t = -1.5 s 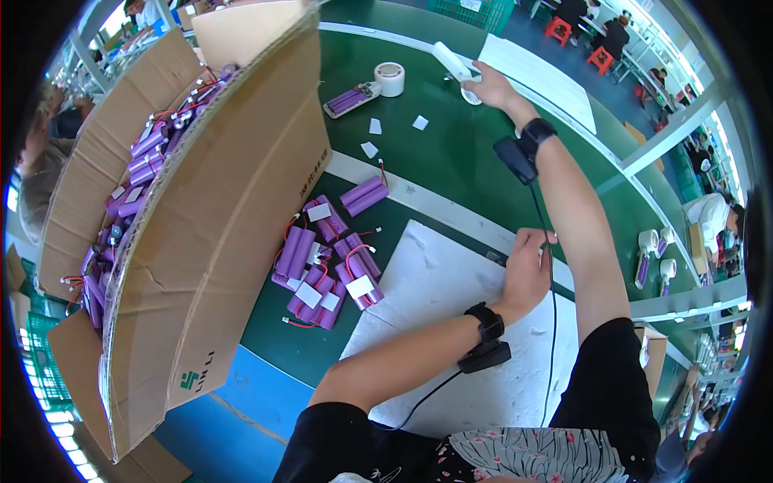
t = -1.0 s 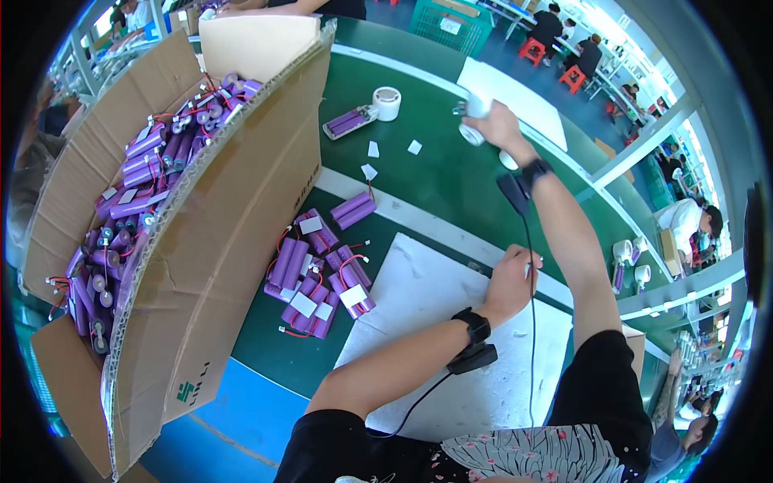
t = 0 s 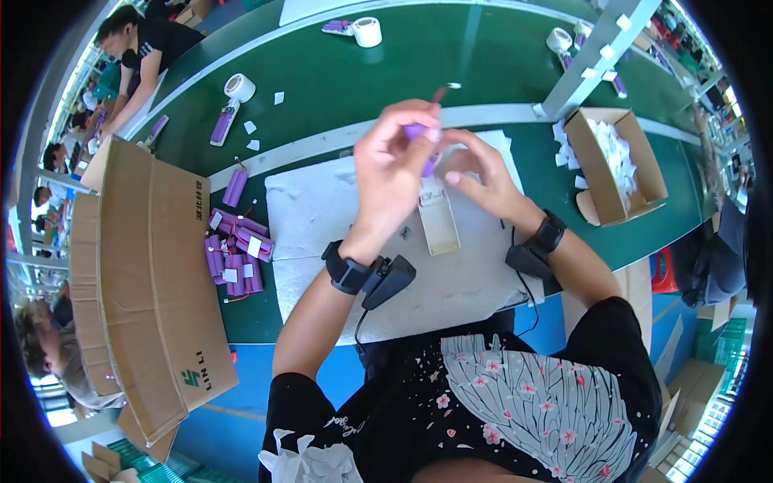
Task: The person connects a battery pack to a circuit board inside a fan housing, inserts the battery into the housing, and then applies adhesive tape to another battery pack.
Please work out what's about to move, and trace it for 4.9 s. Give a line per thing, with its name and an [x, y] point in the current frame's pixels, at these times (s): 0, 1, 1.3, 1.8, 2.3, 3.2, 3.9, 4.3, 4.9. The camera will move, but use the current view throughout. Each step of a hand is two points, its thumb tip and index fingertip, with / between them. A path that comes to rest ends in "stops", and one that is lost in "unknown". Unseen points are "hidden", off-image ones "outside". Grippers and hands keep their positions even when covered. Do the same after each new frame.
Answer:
white fan housing with open handle: [436, 203] [423, 185] stops
purple battery pack: [422, 147] [443, 217] [446, 220] [455, 217] [452, 223] [453, 188] [458, 211] [457, 212] [450, 197]
small green circuit board: [419, 198] [410, 215] [408, 217] [400, 205] [401, 199] [407, 203] [407, 192] [404, 202] [404, 197]
left hand: [431, 130]/[432, 114] [414, 231]/[411, 209] [408, 228]/[417, 209] [407, 217]/[415, 205] [417, 204]/[415, 203] [419, 202]/[416, 206] [414, 208]/[413, 204] [409, 212]/[411, 201] [406, 215]/[408, 188]
right hand: [444, 173]/[434, 148] [427, 215]/[431, 207] [431, 221]/[433, 211] [434, 217]/[436, 207] [427, 225]/[428, 207] [432, 205]/[433, 200] [432, 210]/[430, 200] [434, 211]/[429, 204] [433, 215]/[426, 207]

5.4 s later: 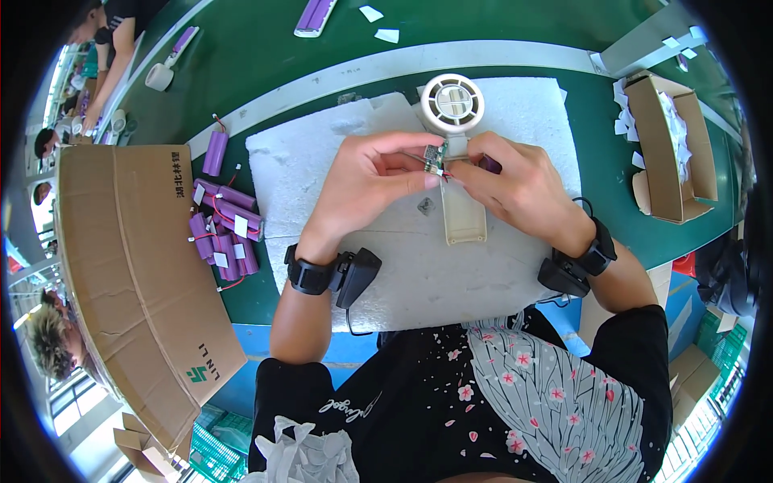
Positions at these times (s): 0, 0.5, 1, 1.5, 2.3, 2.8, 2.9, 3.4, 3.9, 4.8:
purple battery pack: [494, 159] [496, 160] [496, 166] [496, 173] [501, 171] [498, 170] [502, 169] [505, 174] [509, 174] [513, 162]
small green circuit board: [434, 159] [442, 153] [452, 153] [451, 153] [464, 155] stops
left hand: [434, 178]/[442, 144] [438, 177]/[448, 145] [440, 175]/[456, 138] [433, 172]/[448, 139] [439, 170]/[450, 149] [441, 172]/[452, 150] [438, 172]/[450, 151] [444, 175]/[453, 152] [444, 176]/[454, 148] [437, 164]/[465, 146]

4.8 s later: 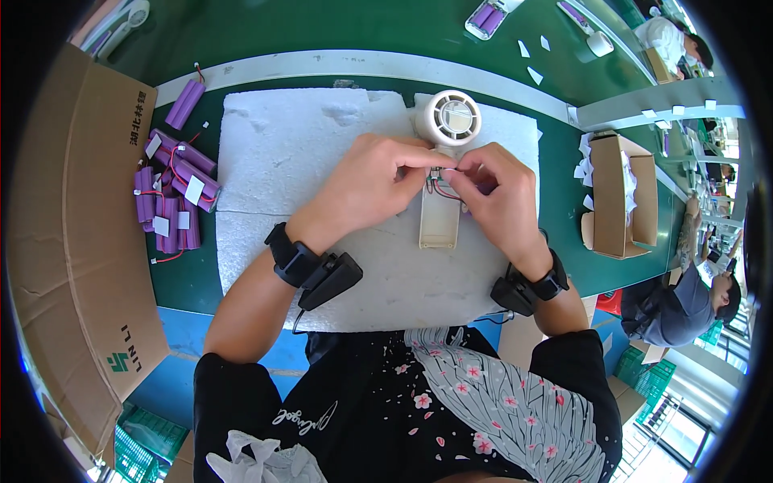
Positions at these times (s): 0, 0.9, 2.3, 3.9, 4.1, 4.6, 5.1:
white fan housing with open handle: [444, 153] [439, 151] [422, 138] [427, 139] [426, 140] [427, 141] [418, 139]
purple battery pack: [486, 185] [478, 205] [480, 203] [428, 200] [428, 200] [426, 200] [418, 198]
small green circuit board: [441, 173] [436, 170] [423, 157] [427, 156] [421, 157] stops
left hand: [416, 172]/[446, 161] [423, 185]/[452, 161] [415, 173]/[432, 143] [415, 168]/[436, 142] [413, 186]/[433, 146] stops
right hand: [453, 172]/[464, 165] [460, 227]/[458, 165] [505, 245]/[458, 164] [431, 232]/[442, 198] [429, 230]/[444, 197] [425, 230]/[426, 160] [423, 232]/[421, 171]

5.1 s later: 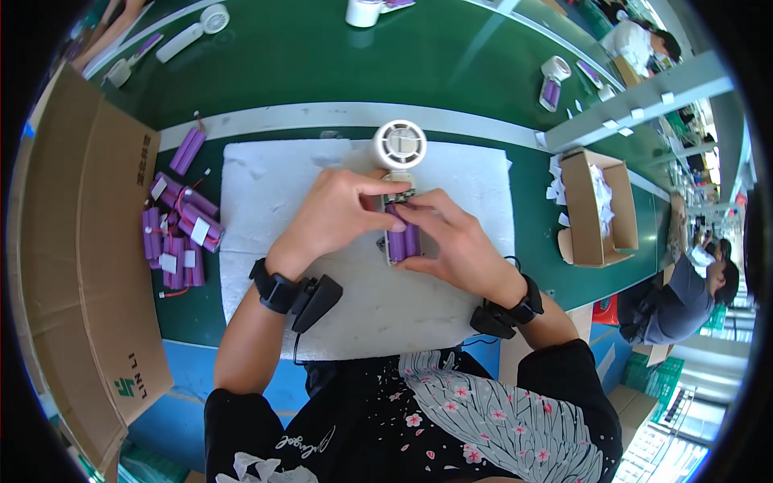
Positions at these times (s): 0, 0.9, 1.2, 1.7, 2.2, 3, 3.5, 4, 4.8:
white fan housing with open handle: [400, 180] [462, 32] [462, 32] [462, 32] [462, 32] [462, 32] [462, 32] [462, 32] hidden
purple battery pack: [403, 235] [464, 47] [464, 47] [464, 47] [464, 47] [464, 47] [464, 47] [464, 47] hidden
purple battery pack: hidden [202, 229] [208, 225] [223, 208] [447, 186] [438, 189] [460, 184] [444, 174] [423, 164]
white handheld fan: [193, 34] [193, 34] [193, 34] [193, 34] [193, 34] [255, 19] [342, 9] stops
white tape backing paper: hidden [202, 231] [208, 227] hidden hidden hidden [455, 187] [447, 184] [428, 174]
left hand: [391, 228]/[406, 186] [307, 135]/[300, 102] [196, 182]/[185, 150] [252, 190]/[267, 170] [330, 70]/[332, 34] [235, 48]/[226, 31] [436, 180]/[441, 132] [444, 171]/[437, 149] [428, 151]/[437, 149]
right hand: [408, 265]/[401, 210] [438, 180]/[438, 165] [439, 175]/[440, 173] [426, 194]/[432, 165] [423, 202]/[428, 182] [414, 203]/[422, 187] [468, 158]/[438, 165] [470, 156]/[426, 158] [438, 182]/[427, 191]

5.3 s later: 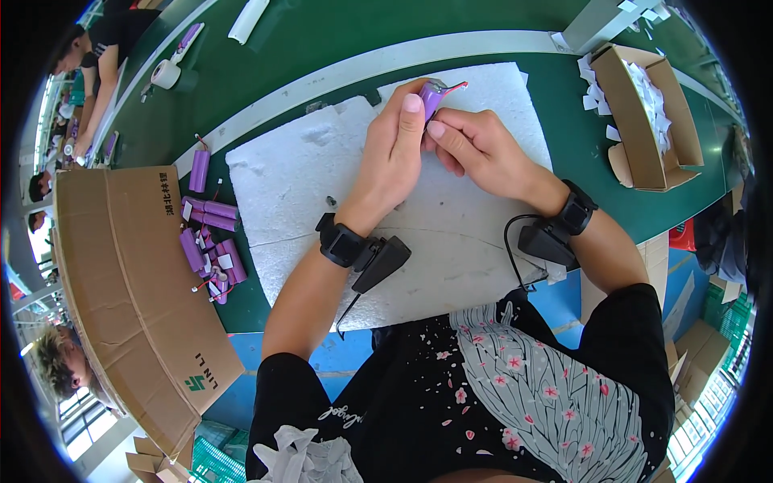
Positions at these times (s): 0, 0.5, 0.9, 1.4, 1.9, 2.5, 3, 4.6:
purple battery pack: [426, 105] [436, 104] [431, 100] [429, 107] [405, 93] [381, 95] [384, 98] hidden
small cardboard box of paper scraps: [646, 117] [646, 117] [646, 117] [646, 117] [646, 117] [646, 117] [654, 121] [666, 122]
left hand: [412, 93]/[434, 89] [425, 100]/[438, 92] [415, 96]/[434, 89] [439, 109]/[430, 81] [400, 93]/[412, 77] [363, 84]/[394, 81] [368, 85]/[402, 84] unknown
right hand: [433, 128]/[433, 150] [446, 130]/[444, 152] [436, 125]/[441, 152] [441, 126]/[438, 147] [448, 128]/[450, 146] [517, 46]/[511, 43] [566, 54]/[567, 48] [604, 56]/[609, 44]

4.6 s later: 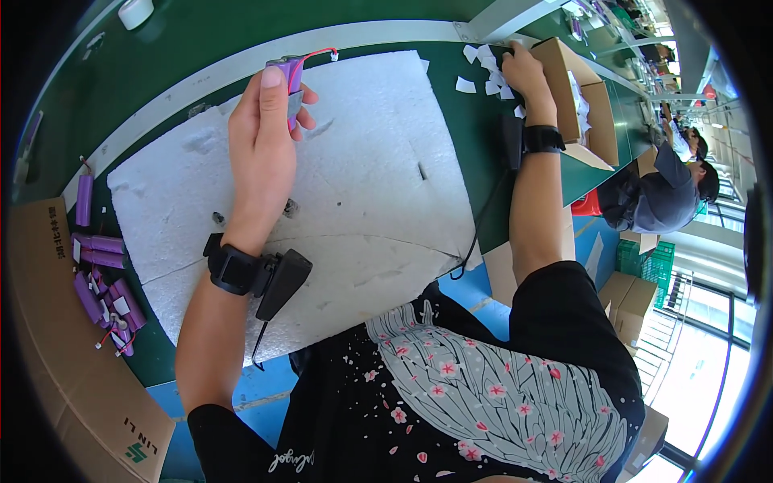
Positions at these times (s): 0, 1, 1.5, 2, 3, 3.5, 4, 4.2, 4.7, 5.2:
bunch of white paper scraps: [493, 72] [494, 75] [494, 75] [486, 76] [481, 72] [481, 76] [628, 81] [582, 115] hidden hidden
small cardboard box of paper scraps: [576, 105] [575, 107] [575, 107] [575, 107] [575, 107] [575, 107] [575, 107] [575, 107] [559, 103] [548, 104]
right hand: [511, 47]/[517, 36] [515, 58]/[516, 57] [520, 95]/[521, 93] [488, 87]/[512, 56] [466, 68]/[472, 60] [461, 71]/[477, 77] [610, 55]/[615, 68] [578, 74]/[590, 79] [555, 100]/[560, 80] [545, 107]/[548, 83]

